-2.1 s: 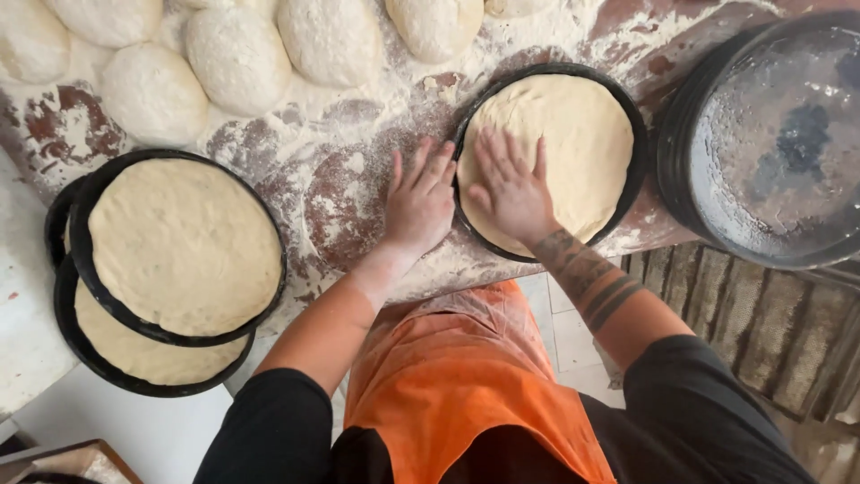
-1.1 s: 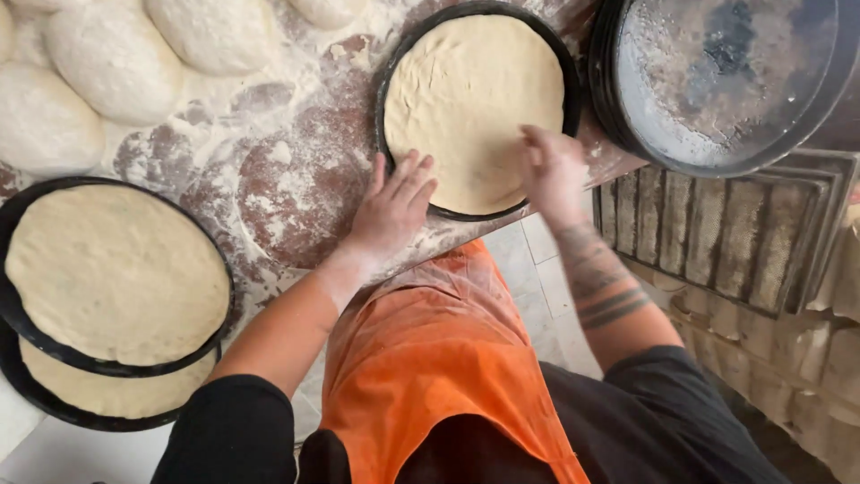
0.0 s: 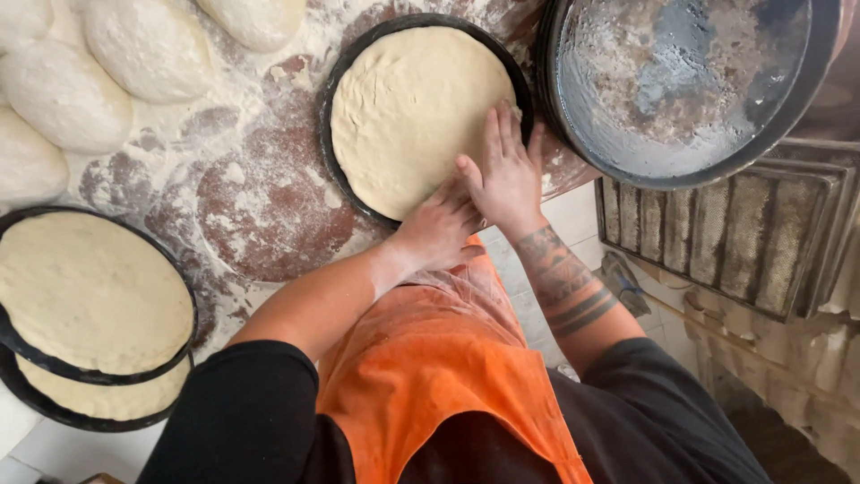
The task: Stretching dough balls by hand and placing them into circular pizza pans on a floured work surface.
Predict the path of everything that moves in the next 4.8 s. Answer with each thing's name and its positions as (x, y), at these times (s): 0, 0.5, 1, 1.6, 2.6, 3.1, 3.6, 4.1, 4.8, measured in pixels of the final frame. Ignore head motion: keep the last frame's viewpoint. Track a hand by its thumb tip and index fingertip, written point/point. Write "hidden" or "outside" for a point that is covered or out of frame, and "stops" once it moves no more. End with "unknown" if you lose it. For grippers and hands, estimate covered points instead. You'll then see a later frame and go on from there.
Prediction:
black pizza pan with stretched dough: (425, 121) (432, 128) (426, 130) (441, 126) (90, 299) (65, 333) (48, 340) stops
empty dark pizza pan: (688, 65) (688, 65) (688, 65) (688, 65) (688, 65) (688, 65) (683, 75) (450, 164) (630, 101)
left hand: (487, 253)/(488, 210) (476, 255)/(490, 201) (356, 194)/(348, 189) (343, 235)/(344, 241) (88, 426)/(94, 416) (117, 432)/(80, 429) (174, 338)/(146, 319) (248, 293)/(242, 273) outside
right hand: (458, 161)/(495, 117) (424, 123)/(452, 62) (407, 124)/(405, 88) (530, 205)/(510, 165) (94, 385)/(105, 344) (499, 239)/(514, 242) (698, 195)/(684, 201) (552, 202)/(567, 227) (577, 217)/(591, 209)

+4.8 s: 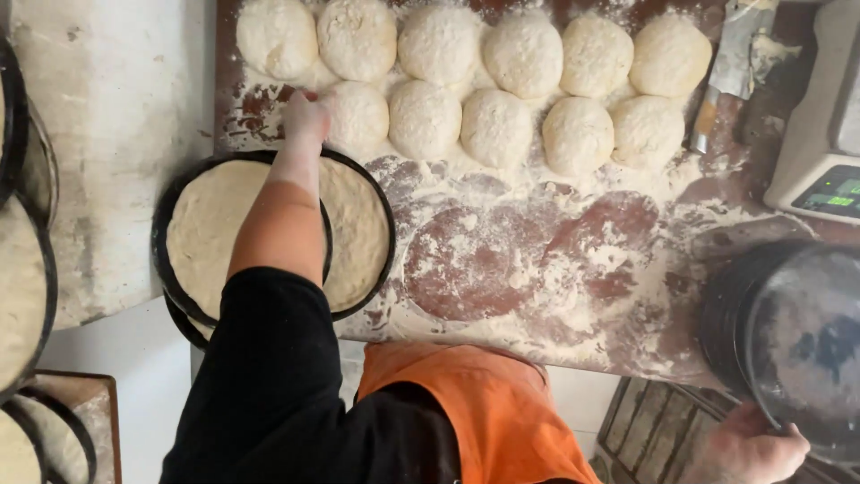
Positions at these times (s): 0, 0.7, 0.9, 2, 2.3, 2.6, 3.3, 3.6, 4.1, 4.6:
empty dark pizza pan: (813, 350) (790, 348) stops
dough ball: (353, 118) (362, 116) (413, 132) (496, 279) (483, 263) (472, 257) (460, 249) (449, 239) (465, 243) (488, 297)
left hand: (331, 93)/(314, 105) (371, 112)/(364, 85) (407, 141)/(414, 94) (497, 300)/(498, 287) (470, 339)/(479, 313) (438, 366)/(439, 329) (418, 350)/(413, 323) (430, 276)/(415, 255) (461, 252)/(441, 247) (479, 290)/(486, 257)
right hand: (764, 408)/(782, 408) (800, 460)/(737, 418) (735, 450)/(679, 425) (597, 395)/(586, 394) (554, 340)/(554, 339) (457, 253)/(479, 220) (425, 245)/(432, 207) (464, 255)/(450, 194) (468, 249)/(491, 250) (510, 299)/(509, 278)

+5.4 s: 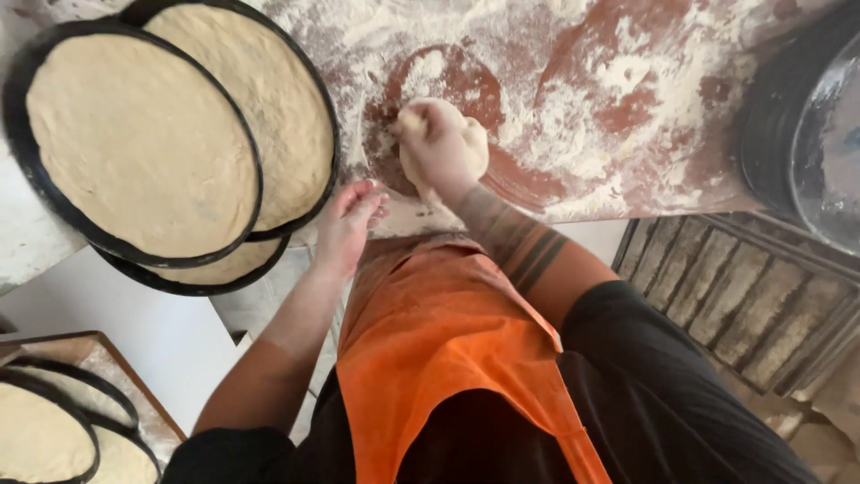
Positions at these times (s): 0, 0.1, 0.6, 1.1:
dough ball: (446, 145) (431, 125) (491, 83) (444, 109)
left hand: (376, 190)/(379, 183) (374, 193)/(381, 186) (390, 197)/(394, 195) (434, 102)/(401, 73)
right hand: (401, 125)/(413, 109) (427, 100)/(432, 82) (430, 149)/(414, 134) (466, 104)/(496, 90)

